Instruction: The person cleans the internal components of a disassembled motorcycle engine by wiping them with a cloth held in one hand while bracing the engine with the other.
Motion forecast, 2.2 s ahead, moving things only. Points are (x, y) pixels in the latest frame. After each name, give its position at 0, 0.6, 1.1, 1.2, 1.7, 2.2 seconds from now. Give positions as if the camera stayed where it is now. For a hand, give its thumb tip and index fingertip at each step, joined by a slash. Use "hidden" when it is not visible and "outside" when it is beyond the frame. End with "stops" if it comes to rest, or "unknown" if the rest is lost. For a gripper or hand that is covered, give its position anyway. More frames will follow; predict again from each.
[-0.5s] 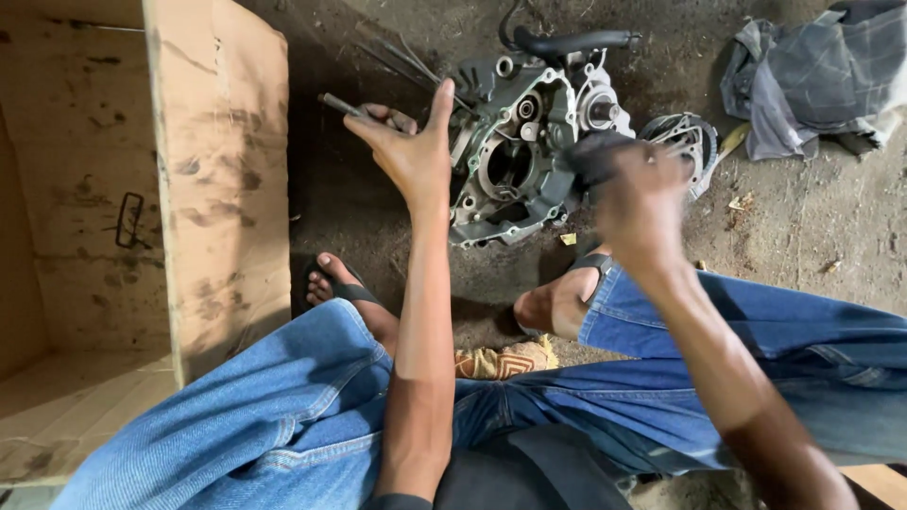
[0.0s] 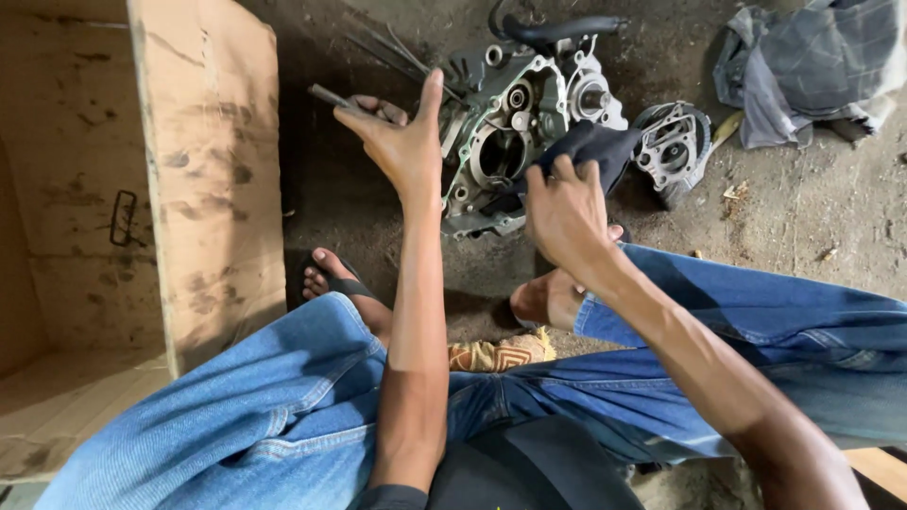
dark navy wiping cloth: (584, 156) (587, 154) (586, 156) (587, 155) (663, 143) (590, 164)
right hand: (540, 193)/(541, 186) (566, 201)/(567, 182) (530, 205)/(536, 192) (540, 188)/(545, 173) (697, 128)/(667, 129) (539, 200)/(542, 179)

